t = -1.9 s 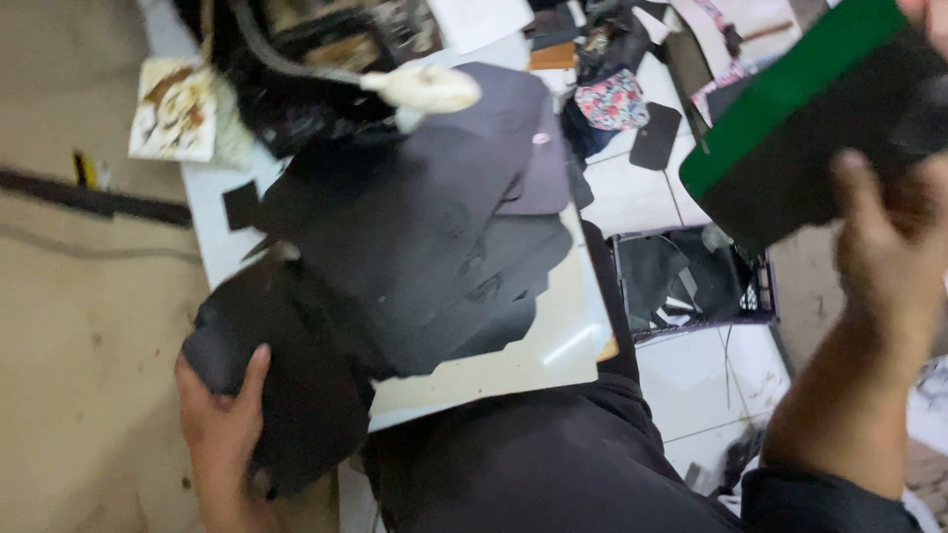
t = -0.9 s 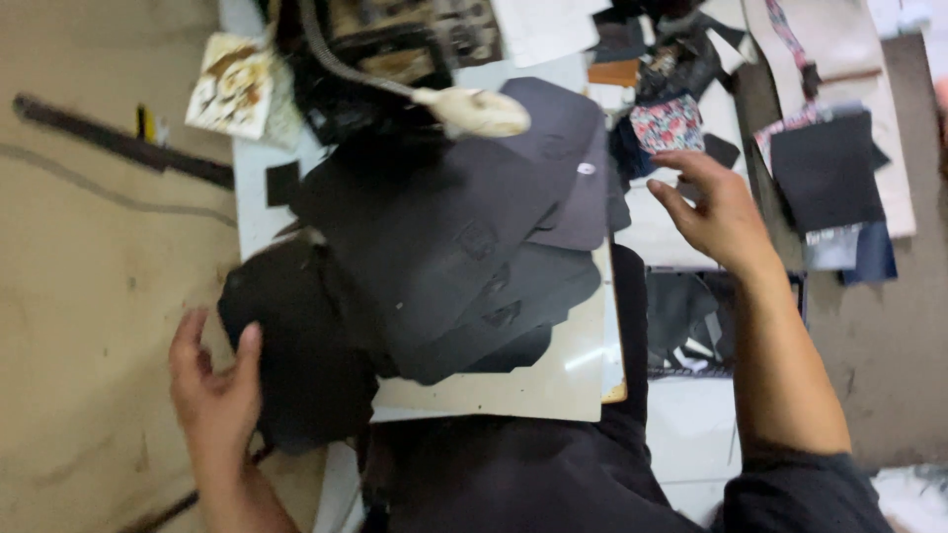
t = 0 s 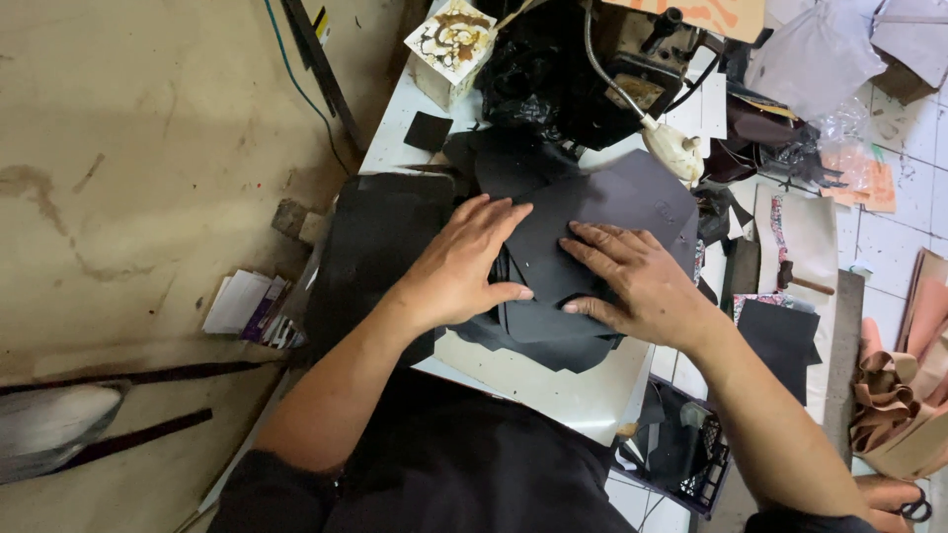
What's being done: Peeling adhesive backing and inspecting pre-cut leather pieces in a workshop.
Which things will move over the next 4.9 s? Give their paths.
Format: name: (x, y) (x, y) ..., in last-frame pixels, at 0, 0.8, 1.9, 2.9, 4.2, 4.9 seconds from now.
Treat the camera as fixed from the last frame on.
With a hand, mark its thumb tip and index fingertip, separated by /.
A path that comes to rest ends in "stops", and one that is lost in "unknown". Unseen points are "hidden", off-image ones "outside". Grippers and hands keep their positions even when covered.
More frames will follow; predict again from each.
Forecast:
black leather flap with metal snap: (585, 244) (674, 252) (573, 272) (569, 288) (581, 287) (581, 286)
left hand: (526, 296)/(525, 207) (585, 289)/(604, 252) (544, 270)/(559, 238) (540, 270)/(552, 249) (529, 263)/(531, 252) (524, 266)/(529, 257)
right hand: (563, 310)/(564, 245) (778, 193)/(779, 231) (566, 224)/(562, 220) (549, 257)/(545, 247) (544, 259)/(537, 259) (538, 265)/(533, 259)

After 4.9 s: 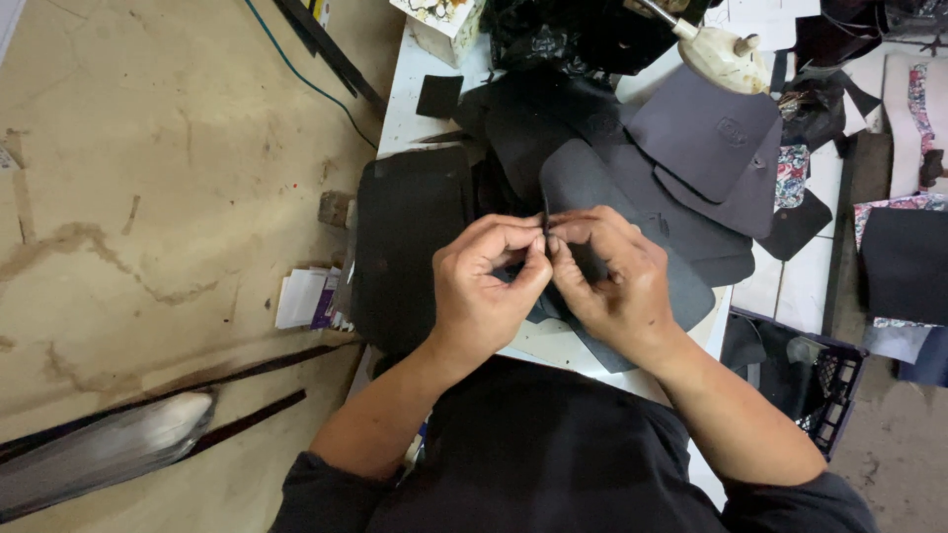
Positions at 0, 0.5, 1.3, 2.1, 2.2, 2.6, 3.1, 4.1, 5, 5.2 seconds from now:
black leather flap with metal snap: (615, 252) (612, 255) (599, 245) (604, 242) (604, 243) (595, 230) (562, 191) (598, 175) (598, 179) (605, 179)
left hand: (541, 241)/(545, 230) (540, 242)/(541, 232) (527, 241)/(525, 221) (541, 257)/(548, 237) (541, 257)/(550, 236) (548, 219)/(555, 195) (493, 129)/(488, 111) (581, 287)/(582, 274) (562, 286)/(567, 283) (559, 283)/(566, 279)
right hand: (554, 239)/(548, 233) (558, 233)/(550, 229) (545, 239)/(537, 235) (545, 245)/(545, 240) (548, 245)/(545, 243) (568, 207)/(565, 208) (548, 317)/(560, 261) (589, 281)/(585, 267) (577, 281)/(569, 277) (580, 282)/(575, 283)

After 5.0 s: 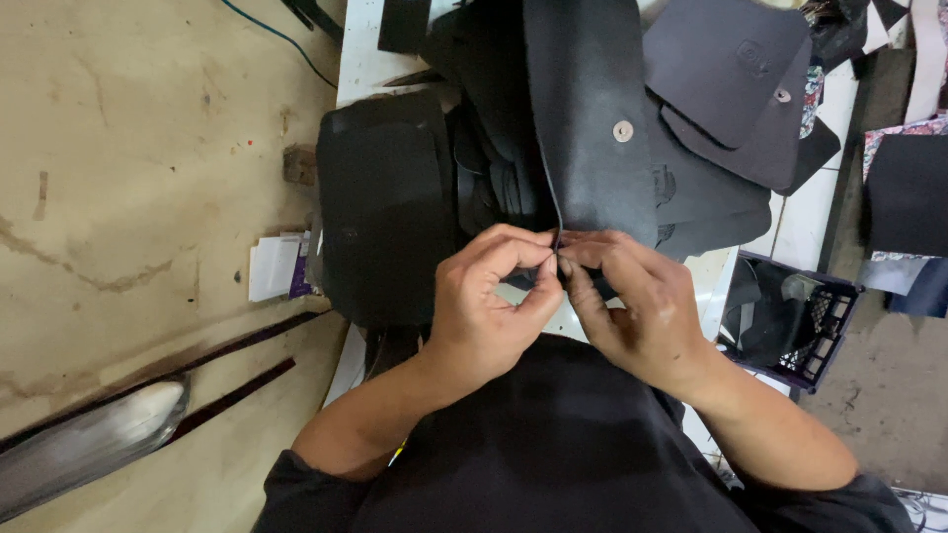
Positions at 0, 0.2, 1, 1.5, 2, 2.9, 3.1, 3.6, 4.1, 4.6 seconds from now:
left hand: (548, 260)/(553, 257) (545, 255)/(553, 252) (546, 263)/(552, 263) (543, 262)/(551, 259) (546, 270)/(557, 266) (533, 269)/(534, 261) (530, 266)/(531, 259) (532, 264)/(536, 259) (532, 271)/(542, 270) (534, 271)/(540, 278)
right hand: (565, 256)/(556, 252) (568, 256)/(564, 257) (568, 258)/(560, 257) (562, 256)/(557, 257) (565, 256)/(559, 252) (546, 261)/(542, 267) (546, 260)/(542, 261) (548, 259)/(544, 258) stops

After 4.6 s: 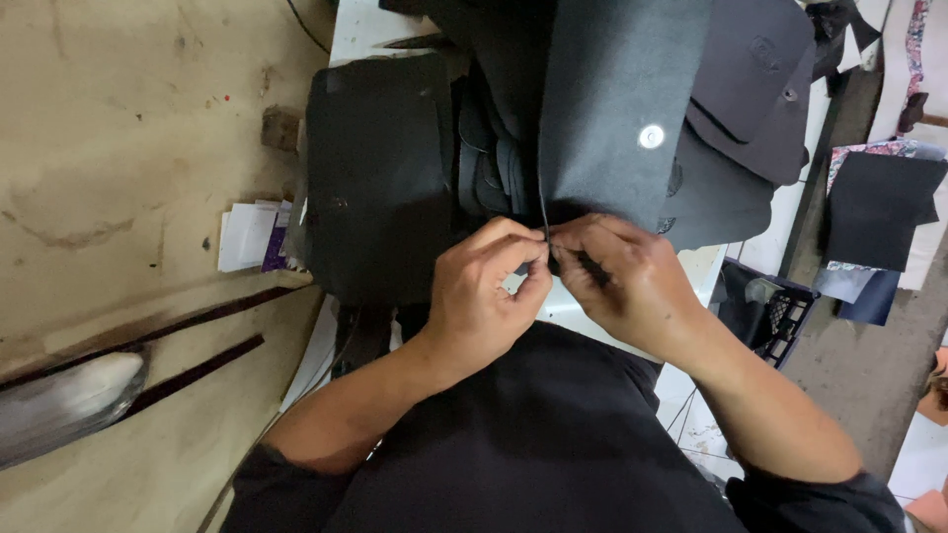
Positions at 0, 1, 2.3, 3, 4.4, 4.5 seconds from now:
black leather flap with metal snap: (616, 121) (627, 131) (615, 124) (616, 124) (627, 97) (629, 97)
left hand: (540, 255)/(545, 262) (537, 247)/(539, 244) (536, 247)/(542, 241) (544, 251)/(542, 243) (536, 171)/(540, 149) (536, 173)/(539, 146)
right hand: (561, 245)/(556, 246) (560, 240)/(558, 245) (547, 251)/(546, 228) (559, 251)/(548, 244) (695, 208)/(692, 189) (698, 205)/(694, 189)

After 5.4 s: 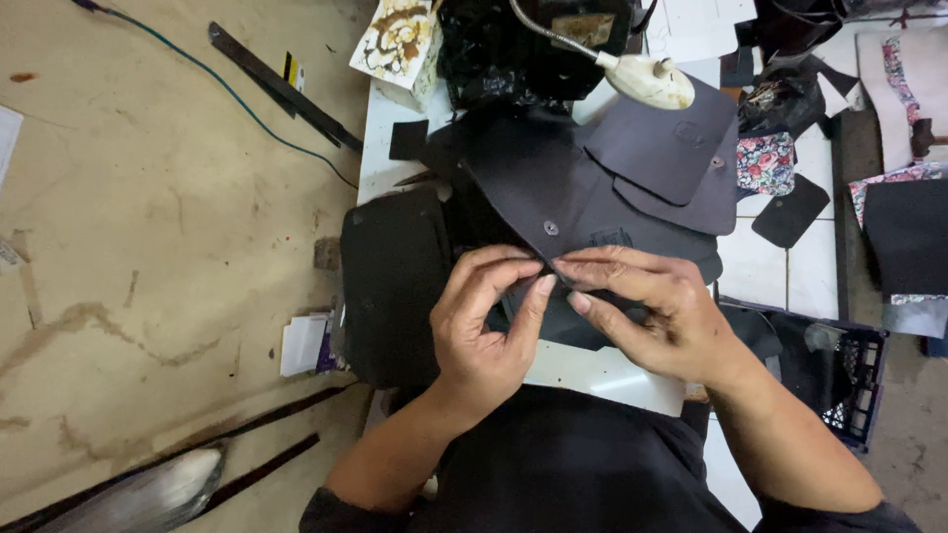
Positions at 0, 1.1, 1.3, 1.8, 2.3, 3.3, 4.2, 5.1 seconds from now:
black leather flap with metal snap: (536, 200) (524, 210) (529, 209) (534, 208) (546, 196) (542, 210) (560, 209) (559, 238)
left hand: (550, 279)/(537, 265) (537, 306)/(520, 281) (536, 313)/(522, 281) (534, 299)/(530, 285) (523, 301)/(528, 290) (530, 298)/(525, 285) (526, 291)/(525, 280) (549, 345)/(533, 307)
right hand: (576, 293)/(557, 274) (566, 304)/(550, 292) (554, 297)/(542, 290) (545, 298)/(534, 293) (542, 294)/(530, 289) (542, 288)/(530, 288) (542, 285)/(534, 287) (579, 241)/(585, 141)

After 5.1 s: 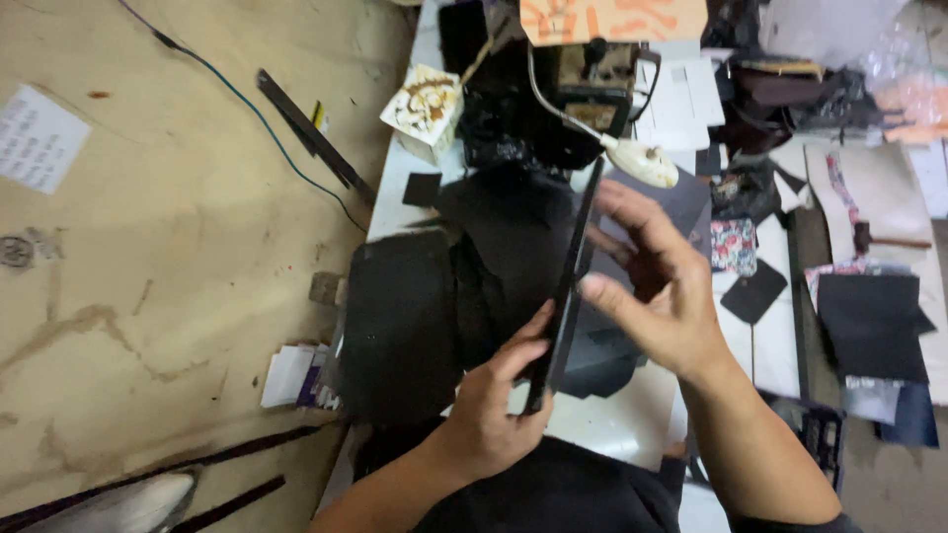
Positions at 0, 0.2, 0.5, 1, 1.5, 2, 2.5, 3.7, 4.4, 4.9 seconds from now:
black leather flap with metal snap: (570, 281) (575, 233) (544, 263) (544, 271) (550, 265) (551, 265) (537, 281) (544, 276) (532, 265) (530, 268)
left hand: (552, 380)/(544, 341) (619, 370)/(582, 295) (494, 285)/(446, 226) (504, 309)/(505, 291) (516, 304)/(521, 290) (515, 303)/(515, 285) (503, 282)/(505, 266) (515, 268)/(516, 260) (511, 294)/(509, 285) (508, 293)/(510, 282)
right hand: (590, 284)/(599, 203) (588, 257)/(580, 227) (562, 303)/(549, 290) (521, 298)/(515, 287) (537, 302)/(536, 298) (542, 283)/(535, 283) (535, 300)/(535, 298) (555, 299)/(550, 300) (518, 287)/(513, 286) (521, 285)/(512, 282)

